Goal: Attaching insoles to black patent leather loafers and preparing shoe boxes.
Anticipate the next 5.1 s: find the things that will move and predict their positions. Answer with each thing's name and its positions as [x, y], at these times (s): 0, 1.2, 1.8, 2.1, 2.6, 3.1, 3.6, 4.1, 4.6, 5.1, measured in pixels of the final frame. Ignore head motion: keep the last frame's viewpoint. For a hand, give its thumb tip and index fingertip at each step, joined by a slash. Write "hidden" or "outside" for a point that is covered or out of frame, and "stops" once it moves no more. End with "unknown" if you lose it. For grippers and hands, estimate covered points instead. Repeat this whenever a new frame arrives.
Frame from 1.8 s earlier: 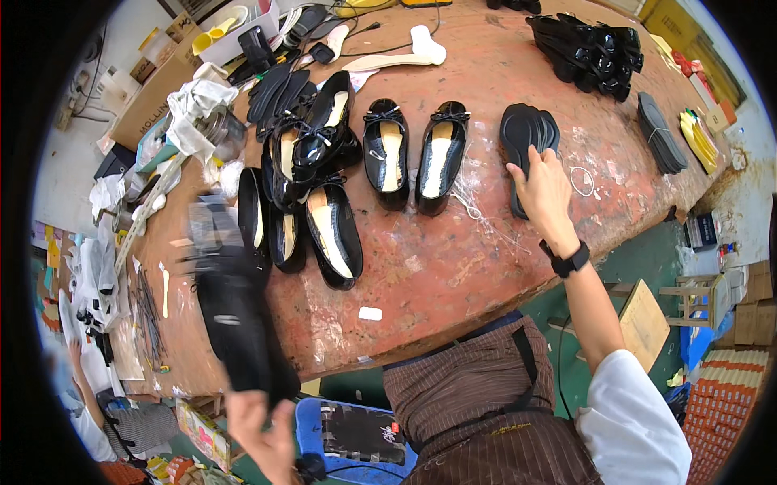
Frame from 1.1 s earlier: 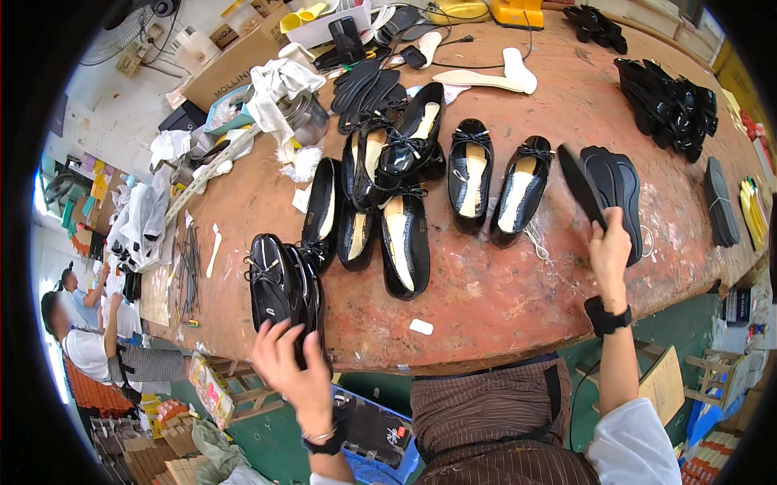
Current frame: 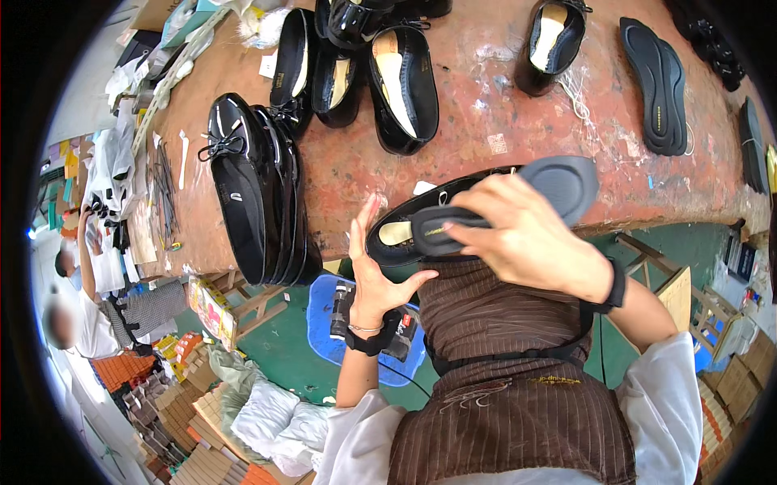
nested stack of black patent loafers: [259, 194] [259, 194] [259, 194] [259, 194] [259, 194] [259, 194] [259, 194] [259, 194] [290, 195] [267, 185]
black patent loafer with bow: [419, 221] [442, 197] [471, 166] [477, 163] [479, 160] [492, 159] [493, 161] [292, 98] [319, 136] [351, 147]
black cushioned insole: [510, 206] [465, 171] [468, 173] [472, 171] [479, 167] hidden hidden hidden hidden hidden
left hand: [437, 273]/[357, 212] [461, 254]/[435, 228] [505, 261]/[497, 229] [506, 264]/[498, 233] [508, 261]/[501, 228] [507, 262]/[501, 231] [473, 282]/[435, 240] [257, 246]/[289, 221] [322, 219]/[282, 213] [356, 238]/[271, 219]
right hand: [477, 247]/[455, 223] [480, 157]/[475, 129] [492, 171]/[477, 134] [494, 180]/[484, 136] [495, 191]/[472, 146] [479, 152]/[479, 134] [479, 175]/[485, 163] [318, 273]/[324, 259] [351, 236]/[330, 210] [351, 252]/[319, 205]

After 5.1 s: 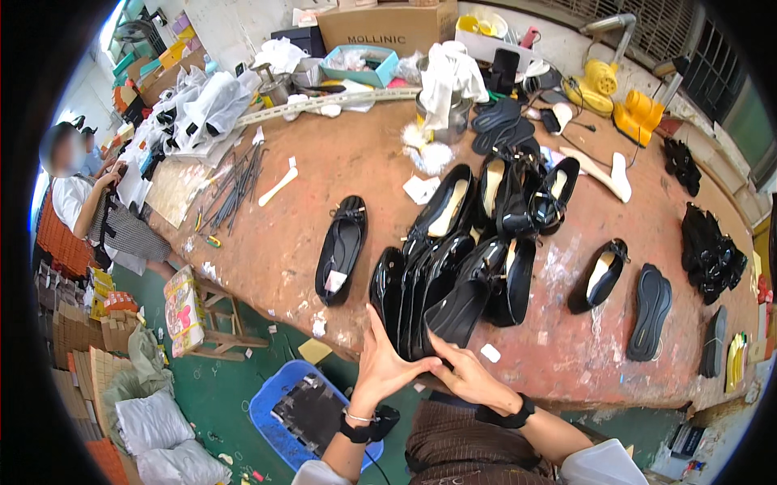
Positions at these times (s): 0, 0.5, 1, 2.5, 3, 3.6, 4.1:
nested stack of black patent loafers: [419, 291] [413, 308] [410, 306] [409, 309] [408, 335] [417, 329] [415, 331]
black patent loafer with bow: [467, 297] [440, 325] [457, 325] [458, 322] [466, 322] [478, 324] [484, 320]
white wiping cloth: [449, 79] [446, 75] [441, 47] [439, 103] [447, 290] [395, 371] [402, 394]
left hand: [434, 357]/[363, 304] [407, 369]/[365, 335] [415, 376]/[344, 342] [422, 376]/[349, 336] [429, 382]/[363, 340] [429, 386]/[361, 345] [339, 370]/[366, 347]
right hand: [433, 366]/[427, 323] [441, 67]/[460, 64] [452, 24]/[440, 21] [452, 69]/[451, 64] [447, 318]/[442, 290] [405, 371]/[393, 352] [426, 379]/[413, 367]

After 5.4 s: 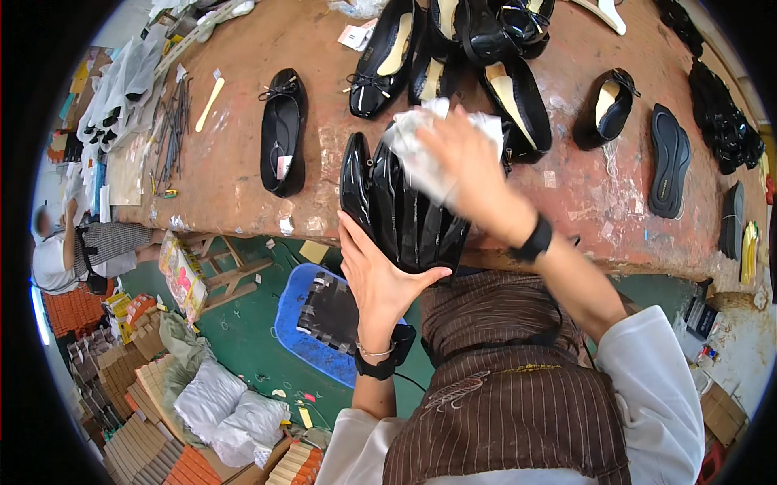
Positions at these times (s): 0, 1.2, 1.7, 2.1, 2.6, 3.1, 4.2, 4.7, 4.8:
nested stack of black patent loafers: [407, 206] [407, 187] [429, 324] [441, 335] [395, 276] [431, 285] [322, 269] [214, 128] [221, 116]
white wiping cloth: [437, 148] [588, 162] [415, 273] [417, 256] [450, 272] [499, 235] [525, 210] [529, 119] outside
left hand: [442, 272]/[334, 217] [400, 244]/[333, 188] [385, 293]/[392, 279] [373, 294]/[380, 281] [364, 288]/[370, 272] [345, 288]/[351, 270] [224, 322]/[223, 291] [227, 131]/[189, 135] [234, 136]/[195, 140]
right hand: [420, 170]/[423, 152] [613, 189]/[613, 145] [419, 308]/[405, 301] [412, 308]/[399, 310] [477, 331]/[462, 331] [483, 251]/[485, 239] [523, 214]/[530, 197] [552, 111]/[538, 63] outside

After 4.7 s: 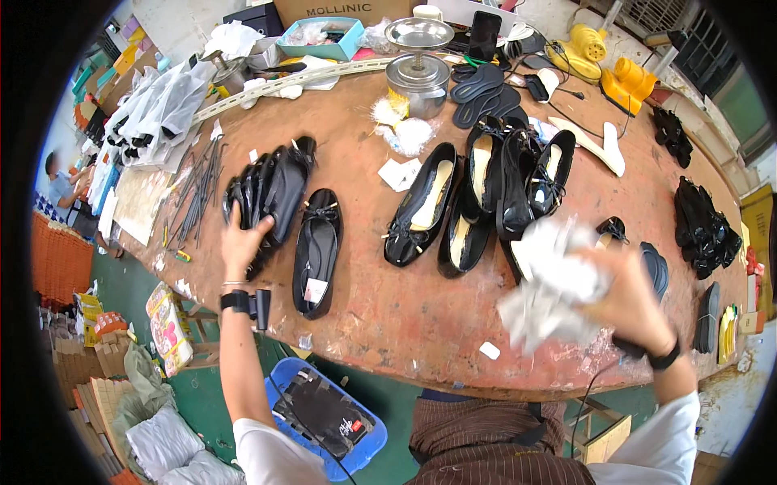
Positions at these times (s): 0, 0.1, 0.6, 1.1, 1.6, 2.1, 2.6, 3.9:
nested stack of black patent loafers: [267, 200] [274, 188] [272, 186] [289, 194] stops
white wiping cloth: [552, 281] [575, 148] [449, 35] stops
black patent loafer with bow: [611, 236] [611, 236] [611, 236] [611, 236] [650, 296] [647, 324] [631, 313] [619, 286]
black patent loafer with bow: [515, 182] [515, 182] [515, 182] [524, 182] [574, 223] [568, 316] [444, 353] [449, 251]
black patent loafer with bow: [515, 257] [515, 257] [515, 257] [515, 257] [515, 257] [515, 257] [515, 257] [609, 321]
left hand: [279, 209]/[239, 193] [282, 214]/[242, 199] [272, 214]/[236, 196] [551, 214]/[559, 177] [490, 235]/[548, 222] [446, 361]/[515, 319] [400, 331]/[402, 331] [506, 251]/[524, 211]
right hand: [576, 294]/[576, 253] [587, 148]/[585, 102] [601, 108]/[594, 91] [615, 296]/[613, 298] [644, 319]/[624, 304] [639, 345]/[613, 329] [628, 340]/[607, 330] [670, 320]/[664, 309]

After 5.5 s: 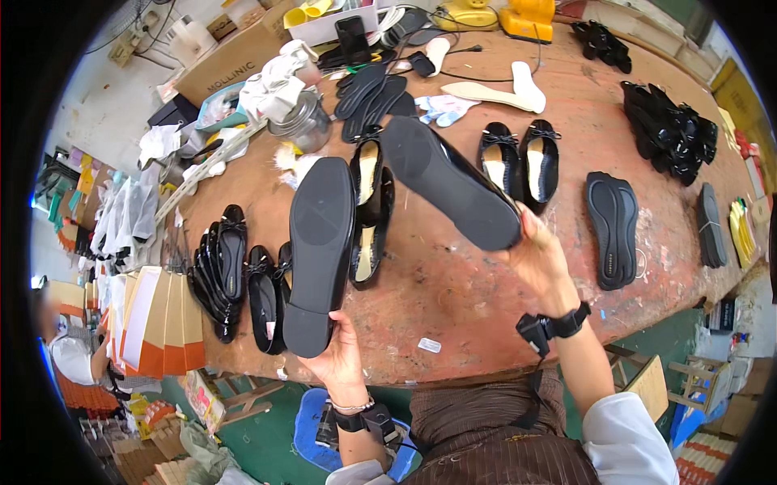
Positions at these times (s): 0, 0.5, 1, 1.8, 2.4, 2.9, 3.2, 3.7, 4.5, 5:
black patent loafer with bow: [449, 182] [487, 193] [495, 172] [466, 152] [466, 152] [466, 152] [466, 152] [466, 152] [466, 152] [510, 307]
black patent loafer with bow: [321, 255] [341, 251] [374, 232] [436, 224] stops
black patent loafer with bow: [367, 172] [367, 172] [362, 173] [356, 174] [353, 208] [399, 209] stops
black patent loafer with bow: [368, 245] [368, 245] [368, 245] [368, 245] [368, 245] [368, 245] [360, 224] [347, 222] [360, 227] [367, 229]
black cushioned insole: [612, 229] [612, 229] [612, 229] [612, 229] [618, 217] [648, 201] [671, 220] [678, 248] [627, 288] [632, 316]
left hand: [287, 326]/[293, 301] [312, 327]/[323, 294] [338, 298]/[348, 269] [342, 189]/[334, 172] [334, 272]/[329, 225] [420, 245]/[398, 211] [355, 257]/[352, 248] [326, 273]/[332, 253] [429, 227]/[411, 204] [445, 346]/[449, 344]
right hand: [529, 206]/[501, 197] [574, 261]/[543, 235] [556, 230]/[547, 217] [574, 235]/[574, 226] [612, 237]/[635, 217] [637, 231]/[653, 228] [676, 234]/[685, 215] [692, 281]/[684, 283] [662, 271]/[631, 244] [648, 315]/[623, 286]

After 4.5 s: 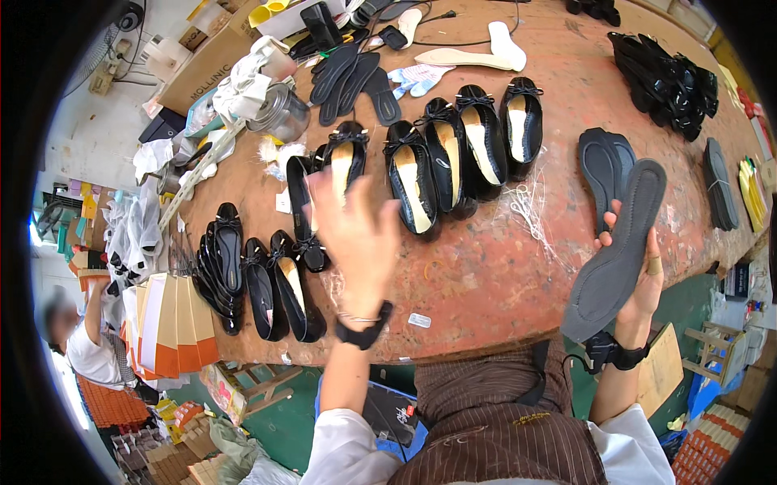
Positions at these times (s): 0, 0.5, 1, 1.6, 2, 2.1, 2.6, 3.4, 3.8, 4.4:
black patent loafer with bow: [447, 158] [460, 274] [410, 315] [397, 317] [417, 315] [417, 320] [443, 301] [452, 290] stops
black cushioned insole: [617, 252] [617, 291] [447, 312] [427, 315] [428, 313] [425, 317] [440, 316] [443, 299] [444, 301] hidden
left hand: [393, 205]/[369, 186] [416, 328]/[418, 325] [414, 356]/[347, 319] [414, 366]/[326, 335] [381, 339]/[377, 329] [379, 337]/[374, 332] [477, 365]/[469, 338] [478, 362]/[471, 337] [480, 363]/[473, 347] [476, 367]/[470, 348]
right hand: [656, 231]/[618, 201] [639, 285]/[609, 251] [423, 343]/[411, 331] [411, 346]/[397, 334] [415, 352]/[400, 342] [425, 348]/[411, 332] [458, 305]/[450, 281] [464, 298]/[455, 266] [475, 317]/[457, 277] [443, 291]/[444, 270]

